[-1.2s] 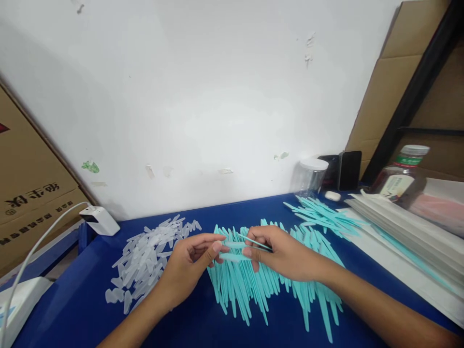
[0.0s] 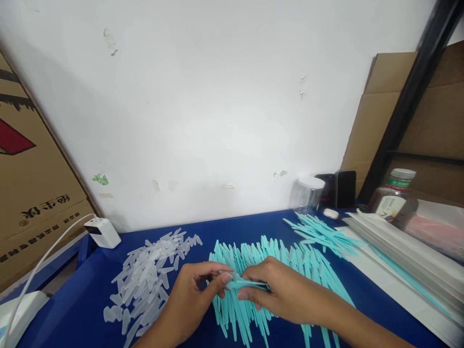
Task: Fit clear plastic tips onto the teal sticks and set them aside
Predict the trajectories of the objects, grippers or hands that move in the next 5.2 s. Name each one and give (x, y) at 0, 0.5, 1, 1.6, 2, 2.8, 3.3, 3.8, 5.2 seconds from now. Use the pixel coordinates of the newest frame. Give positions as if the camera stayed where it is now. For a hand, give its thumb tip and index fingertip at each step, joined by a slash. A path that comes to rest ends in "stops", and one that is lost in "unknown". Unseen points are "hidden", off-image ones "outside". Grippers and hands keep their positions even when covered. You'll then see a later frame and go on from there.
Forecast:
bunch of teal sticks: (245, 283) (324, 205) (326, 217) hidden hidden hidden hidden hidden hidden
single teal stick: hidden hidden hidden (262, 239) (262, 238) (250, 257) (253, 258) (253, 262) (252, 263)
clear plastic tip: hidden hidden hidden hidden hidden (221, 259) (223, 259) (229, 264) (234, 265)
left hand: (232, 274)/(236, 274) (206, 252)/(207, 247) (195, 252)/(191, 249) (197, 250)/(205, 240) (201, 248)/(202, 250) (218, 257)/(220, 264) (218, 259)/(221, 263) (222, 266)/(224, 262) (224, 266)/(226, 267)
right hand: (238, 301)/(266, 304) (314, 212)/(326, 224) (319, 218)/(333, 225) (261, 241)/(254, 239) (262, 239)/(260, 247) (252, 260)/(247, 262) (255, 262)/(250, 265) (254, 260)/(249, 262) (255, 264)/(254, 269)

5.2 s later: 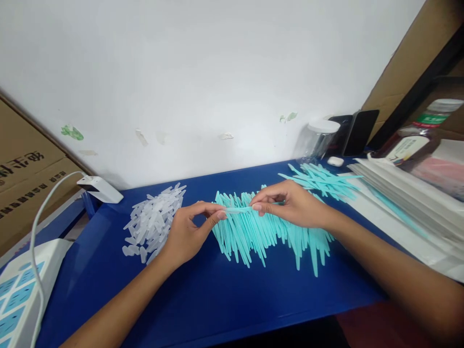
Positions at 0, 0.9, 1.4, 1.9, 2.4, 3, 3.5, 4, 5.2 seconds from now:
single teal stick: (251, 207) (301, 161) hidden hidden hidden hidden hidden hidden hidden
bunch of teal sticks: hidden hidden hidden hidden hidden (256, 188) (256, 178) (254, 184) (248, 191)
left hand: (223, 211)/(226, 212) (195, 199)/(192, 194) (190, 201)/(179, 189) (220, 228)/(199, 236) (233, 237)/(221, 237) (232, 236)/(219, 238) (200, 202)/(190, 209) (199, 204)/(195, 208) (213, 203)/(218, 199)
right hand: (255, 207)/(253, 212) (298, 165)/(301, 168) (295, 166)/(304, 172) (247, 211)/(278, 216) (242, 222)/(259, 222) (259, 199)/(266, 206) (256, 181)/(258, 193) (253, 188)/(266, 196) (250, 196)/(264, 204)

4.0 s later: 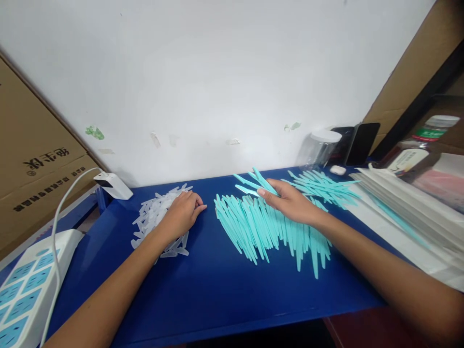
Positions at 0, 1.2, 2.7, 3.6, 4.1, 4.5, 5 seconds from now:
bunch of teal sticks: (259, 187) (253, 193) (250, 202) (248, 208) (254, 195) (254, 199) (252, 201)
clear plastic tip: hidden (221, 200) (226, 206) (234, 212) hidden hidden hidden
left hand: (205, 204)/(201, 207) (220, 202)/(224, 200) (225, 208)/(223, 213) (231, 214)/(229, 220) (196, 210)/(191, 207) (211, 214)/(206, 214) (212, 194)/(213, 192)
right hand: (258, 189)/(269, 199) (255, 196)/(268, 206) (251, 206)/(268, 211) (246, 212)/(265, 216) (254, 199)/(275, 205) (253, 201)/(273, 207) (252, 203)/(272, 208)

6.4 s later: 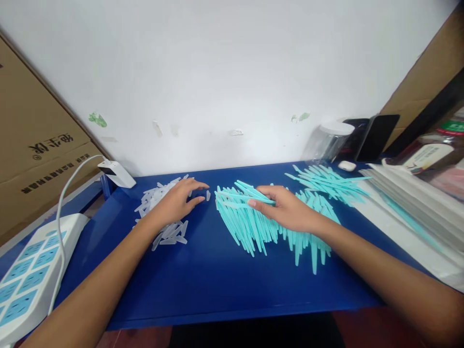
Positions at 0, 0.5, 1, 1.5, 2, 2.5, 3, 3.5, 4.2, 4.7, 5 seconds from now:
bunch of teal sticks: (249, 197) (248, 197) (246, 199) (244, 206) (243, 212) (241, 216) (241, 224) (247, 202) (249, 201) (246, 206) (243, 209)
clear plastic tip: (208, 195) (210, 197) (211, 193) (214, 189) (221, 196) (227, 202) (237, 214) hidden hidden hidden hidden
clear plastic tip: hidden hidden hidden hidden hidden hidden hidden hidden (211, 192) (220, 195) (222, 195)
left hand: (206, 198)/(208, 191) (209, 201)/(207, 202) (206, 200)/(206, 201) (214, 188)/(214, 186) (221, 196)/(218, 191) (226, 203)/(221, 198) (238, 215)/(234, 208) (202, 198)/(200, 196) (212, 193)/(216, 190) (219, 193)/(219, 189) (221, 197)/(220, 191)
right hand: (248, 200)/(272, 205) (249, 203)/(267, 212) (247, 204)/(268, 211) (244, 211)/(265, 220) (243, 217)/(266, 222) (242, 221)/(267, 223) (238, 230)/(263, 233) (250, 202)/(258, 207) (250, 204)/(252, 203) (246, 209)/(252, 210) (246, 213)/(252, 216)

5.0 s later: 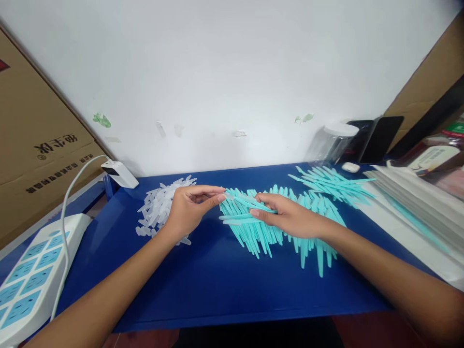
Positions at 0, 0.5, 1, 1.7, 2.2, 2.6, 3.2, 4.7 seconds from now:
bunch of teal sticks: (248, 210) (245, 221) (250, 199) (323, 145) (353, 144) hidden hidden hidden
clear plastic tip: (227, 195) (240, 209) hidden hidden hidden hidden hidden hidden
left hand: (225, 197)/(224, 191) (239, 212)/(234, 210) (216, 182)/(222, 186) (218, 185)/(222, 194) (220, 190)/(223, 200) (220, 190)/(220, 201) (193, 196)/(179, 200) (192, 196)/(183, 198)
right hand: (251, 213)/(257, 217) (249, 224)/(249, 220) (257, 202)/(272, 215) (298, 149)/(314, 167) (329, 139)/(336, 151) unknown

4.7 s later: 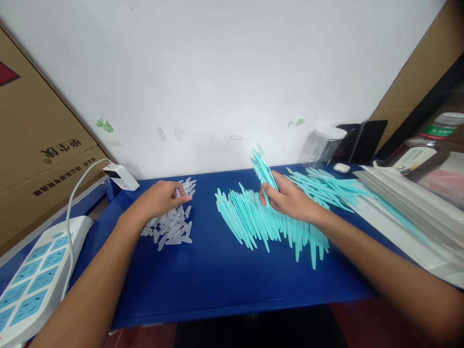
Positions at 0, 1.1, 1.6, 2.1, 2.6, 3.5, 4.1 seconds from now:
bunch of teal sticks: (265, 175) (264, 178) (263, 179) (262, 180) (262, 181) (260, 183) (260, 186)
clear plastic tip: hidden (223, 222) (226, 237) (225, 234) (224, 230) (223, 208) (223, 194)
left hand: (193, 197)/(184, 200) (210, 195)/(202, 202) (230, 251)/(224, 237) (229, 243)/(224, 231) (223, 229)/(220, 226) (222, 215)/(223, 216) (220, 196)/(218, 192)
right hand: (260, 184)/(268, 191) (259, 185)/(269, 194) (259, 186)/(269, 194) (258, 187)/(272, 196) (257, 189)/(267, 197) (257, 191)/(271, 199) (258, 195)/(274, 206)

